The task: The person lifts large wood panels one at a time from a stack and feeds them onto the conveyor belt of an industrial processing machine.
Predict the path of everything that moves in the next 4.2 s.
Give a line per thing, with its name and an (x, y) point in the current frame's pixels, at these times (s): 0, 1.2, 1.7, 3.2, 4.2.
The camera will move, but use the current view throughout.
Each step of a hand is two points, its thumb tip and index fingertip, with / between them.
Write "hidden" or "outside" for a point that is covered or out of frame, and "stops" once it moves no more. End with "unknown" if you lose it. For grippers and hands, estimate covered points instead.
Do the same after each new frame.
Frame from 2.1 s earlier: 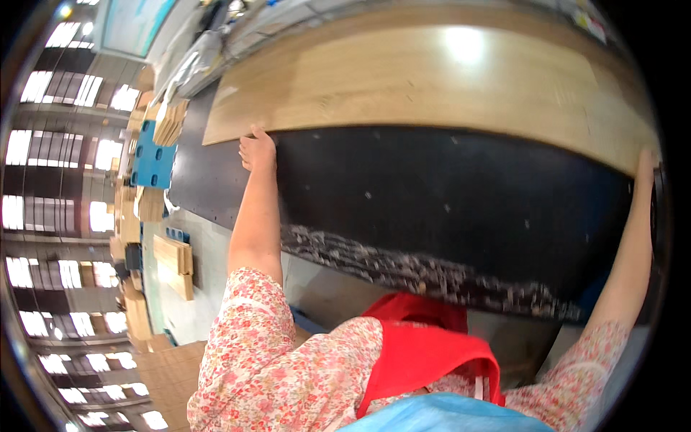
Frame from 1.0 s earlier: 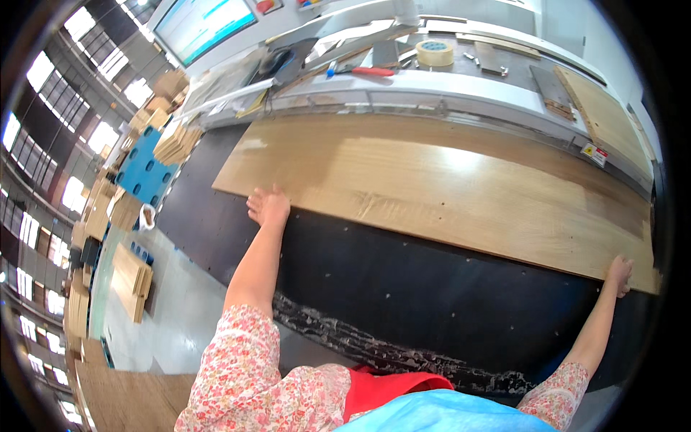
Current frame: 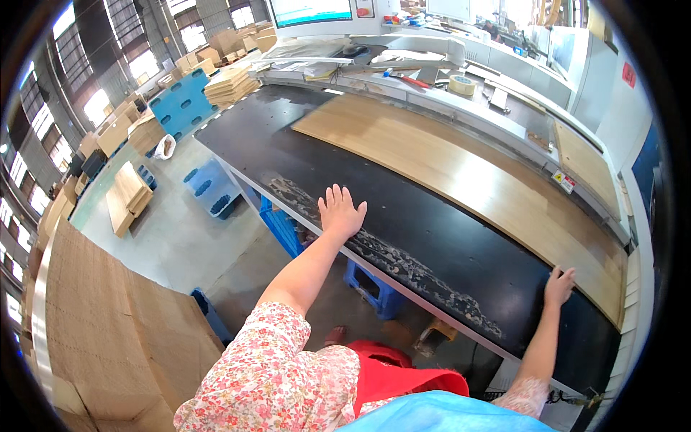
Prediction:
long light-brown wood panel: (475, 181) (613, 294) stops
left hand: (363, 204)/(342, 188) (371, 213)/(357, 202) stops
right hand: (556, 268)/(571, 269) (525, 300)/(534, 293) stops

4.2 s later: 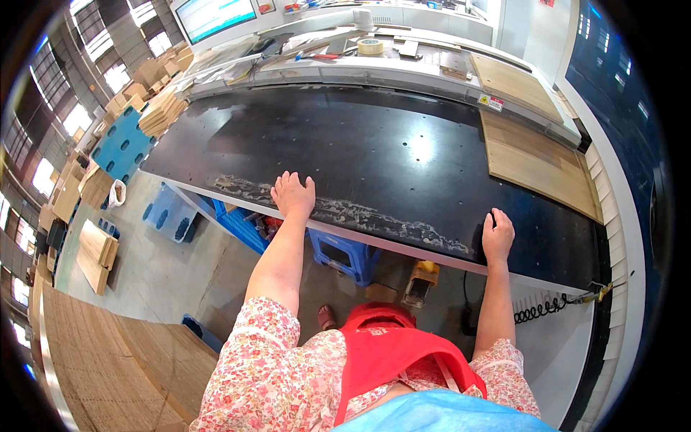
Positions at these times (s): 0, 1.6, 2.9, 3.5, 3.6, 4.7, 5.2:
long light-brown wood panel: (540, 164) (540, 164) (540, 164) (540, 164) (540, 164) (398, 122) (392, 129)
right hand: (490, 215)/(494, 211) (485, 218)/(491, 212) (485, 219)/(491, 211) (486, 217)/(492, 211) (487, 218)/(493, 211) (391, 133)/(397, 129) (379, 153)/(386, 143)

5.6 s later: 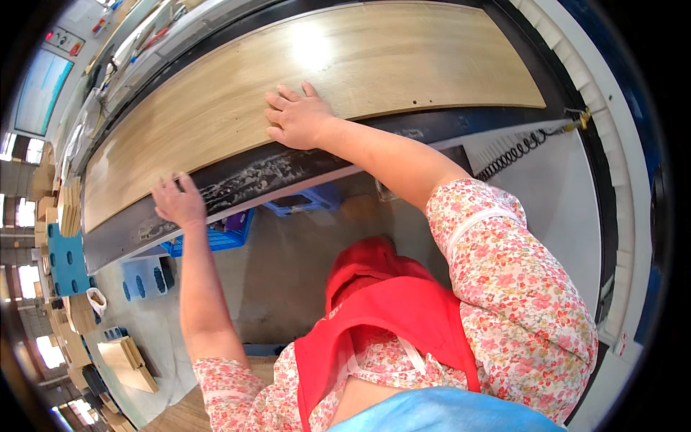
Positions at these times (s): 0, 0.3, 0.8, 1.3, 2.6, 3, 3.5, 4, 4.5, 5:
long light-brown wood panel: (281, 84) (294, 100) (308, 129) (296, 135) (181, 207) (152, 222) (152, 222) (136, 249) (116, 303) (117, 309)
left hand: (184, 176)/(171, 174) (182, 194)/(165, 189) (190, 245)/(171, 238) (185, 257)/(165, 256) (168, 258)/(146, 277) (169, 266)/(172, 284) (169, 262)/(174, 270) (173, 275)/(187, 258) (155, 316)/(162, 297) (155, 320)/(161, 305)
right hand: (272, 129)/(269, 112) (295, 162)/(288, 140) (305, 208)/(296, 182) (316, 210)/(307, 185) (221, 98)/(225, 88) (219, 99)/(225, 92) (197, 93)/(223, 86) (159, 97)/(184, 87) (99, 191)/(115, 175) (93, 213)/(99, 200)

